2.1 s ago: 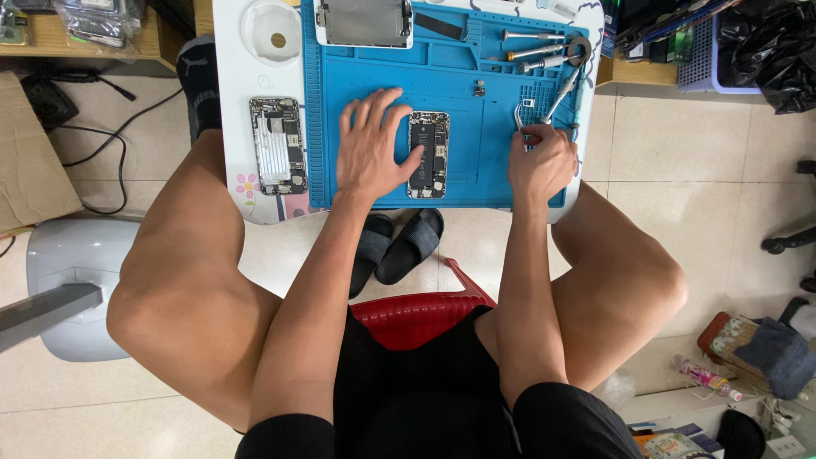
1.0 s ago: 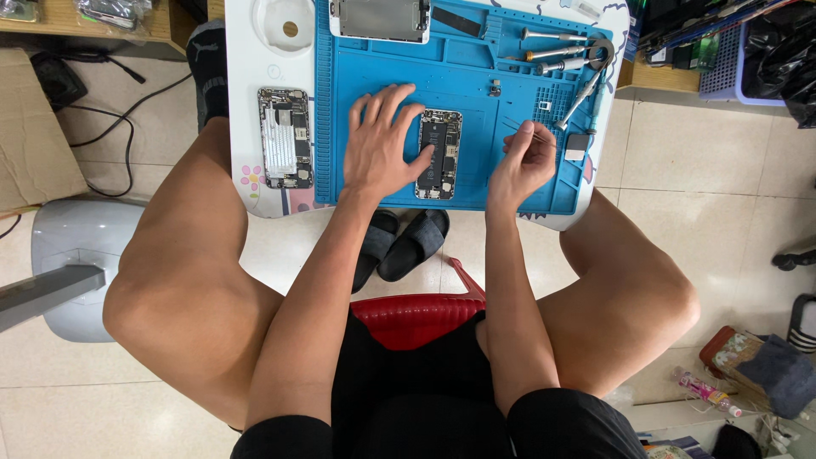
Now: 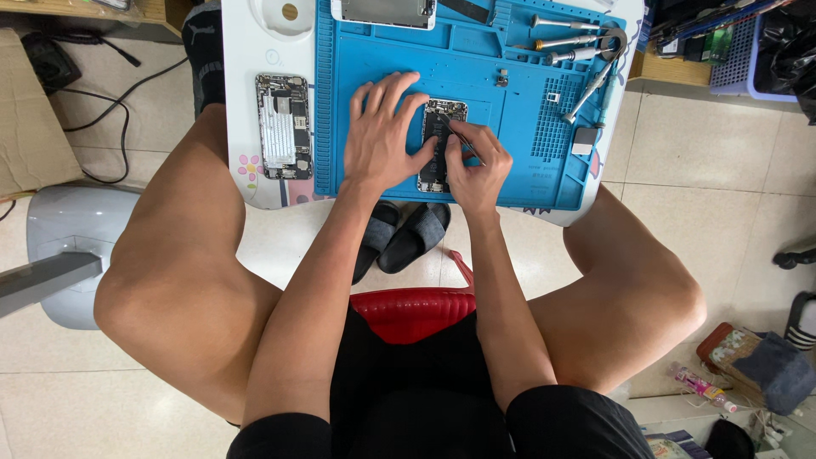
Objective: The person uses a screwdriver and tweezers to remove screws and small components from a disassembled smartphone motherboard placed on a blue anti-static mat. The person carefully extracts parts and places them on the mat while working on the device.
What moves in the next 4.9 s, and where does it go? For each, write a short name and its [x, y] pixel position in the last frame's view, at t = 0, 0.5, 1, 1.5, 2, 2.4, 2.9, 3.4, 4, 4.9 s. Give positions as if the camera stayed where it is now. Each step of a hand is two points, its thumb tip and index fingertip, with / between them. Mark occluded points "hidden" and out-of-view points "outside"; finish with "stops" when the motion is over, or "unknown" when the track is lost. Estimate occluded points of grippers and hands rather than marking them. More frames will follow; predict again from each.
curved metal tweezers: [467, 145] [458, 147] [457, 147] [456, 148] [456, 148] [456, 149] [456, 132] [450, 130] [448, 136] [454, 133]
right hand: [454, 137]/[449, 126] [449, 137]/[444, 126] [447, 135]/[443, 125] [445, 134]/[444, 123] [444, 134]/[441, 125] [445, 134]/[442, 125] [449, 121]/[446, 110] [439, 117]/[437, 105] [439, 114]/[435, 104] [445, 117]/[442, 103]

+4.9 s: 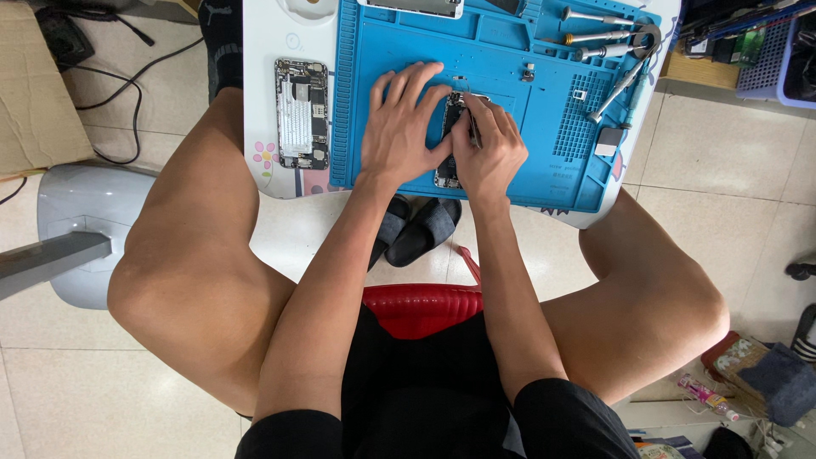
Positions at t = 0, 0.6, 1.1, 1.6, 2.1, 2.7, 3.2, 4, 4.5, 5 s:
curved metal tweezers: [474, 129] [472, 124] [516, 113] [531, 125] [508, 129] [505, 126] [506, 124] [503, 129] [503, 133] [498, 135]
right hand: [466, 111]/[463, 97] [463, 107]/[460, 94] [503, 106]/[508, 92] [524, 113]/[516, 113] [491, 115]/[488, 109] [490, 113]/[484, 107] [491, 114]/[484, 107] [488, 117]/[483, 108] [487, 117]/[488, 111] [487, 119]/[487, 113]

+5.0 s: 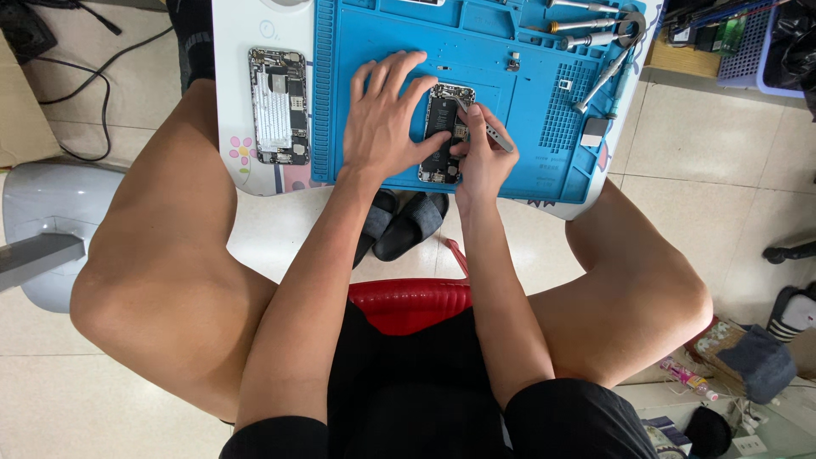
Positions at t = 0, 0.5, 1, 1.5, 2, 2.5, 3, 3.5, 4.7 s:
left hand: [448, 128]/[433, 82] [449, 129]/[434, 83] [447, 130]/[433, 83] [453, 128]/[432, 83] [449, 129]/[434, 82] [450, 128]/[434, 81] [448, 132]/[441, 92] stops

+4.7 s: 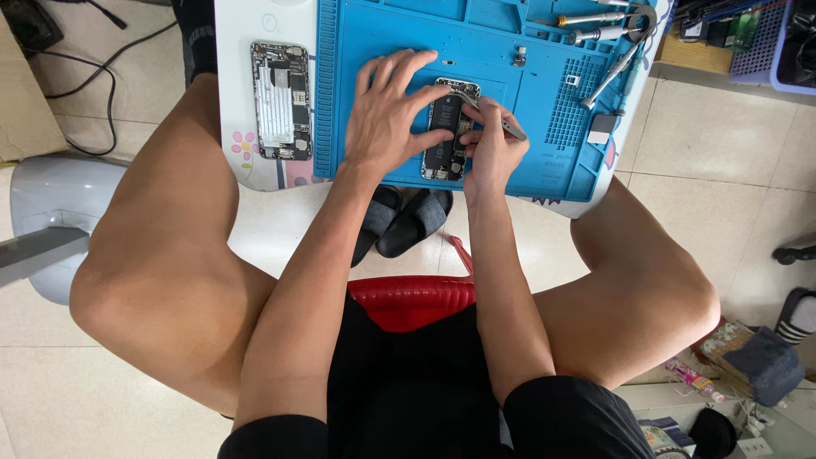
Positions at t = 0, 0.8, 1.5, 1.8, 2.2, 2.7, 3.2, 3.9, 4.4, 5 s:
curved metal tweezers: [493, 117] [498, 113] [495, 113] [495, 113] [495, 115] [499, 114] [528, 112] [528, 121] [529, 123] [558, 96]
right hand: [486, 103]/[478, 101] [489, 98]/[483, 95] [486, 98]/[478, 97] [485, 100]/[477, 98] [486, 101]/[478, 100] [489, 100]/[480, 98] [527, 101]/[515, 103] [534, 113]/[518, 106] [538, 115]/[523, 108] [546, 109]/[559, 96]

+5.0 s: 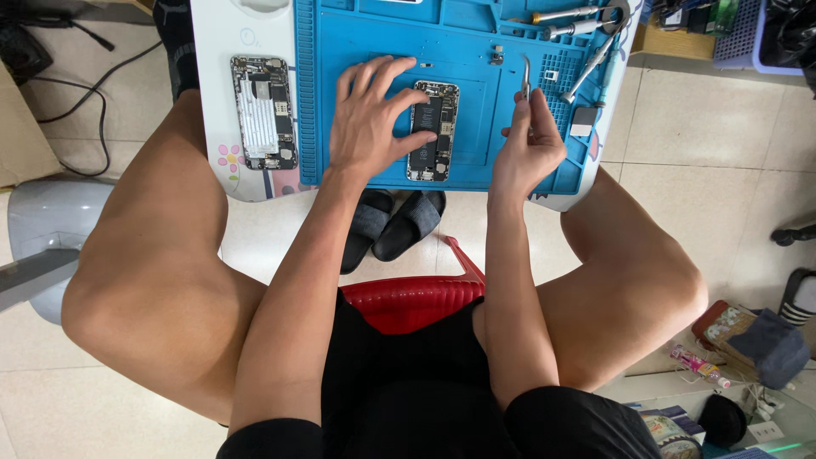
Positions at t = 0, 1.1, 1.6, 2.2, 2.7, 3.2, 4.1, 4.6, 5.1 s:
curved metal tweezers: [527, 92] [531, 123] stops
light blue precision screwdriver: [608, 79] [608, 79] [615, 68] [613, 82] [543, 59] [465, 88] [456, 86] [444, 77] [440, 78]
right hand: [525, 105]/[538, 91] [570, 83]/[585, 83] [582, 81]/[584, 91] [608, 99]/[614, 93] [558, 73]/[553, 71] [473, 85]/[478, 75] [462, 85]/[474, 63] [435, 75]/[456, 61] [444, 85]/[439, 60]

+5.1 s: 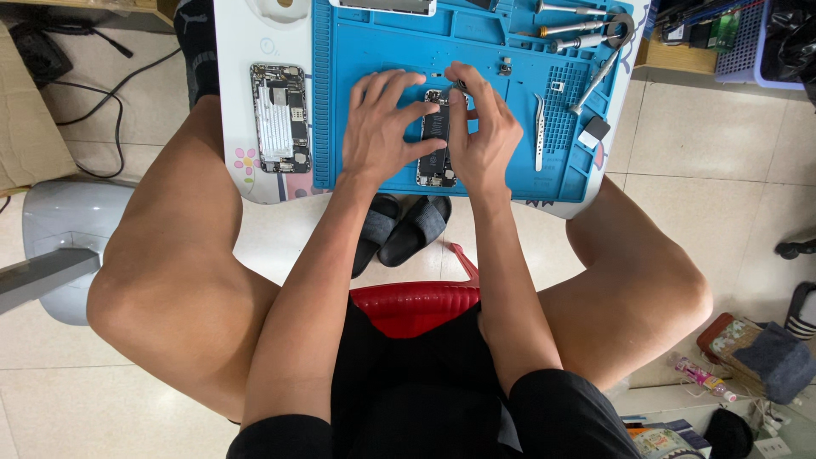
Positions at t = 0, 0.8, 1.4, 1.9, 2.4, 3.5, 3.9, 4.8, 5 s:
right hand: [457, 94]/[453, 70] [455, 94]/[470, 81] [449, 99]/[455, 86] [453, 94]/[466, 86] [445, 101]/[454, 87] [450, 95]/[468, 80] [451, 95]/[448, 75] [456, 91]/[463, 79] [447, 92]/[460, 86]

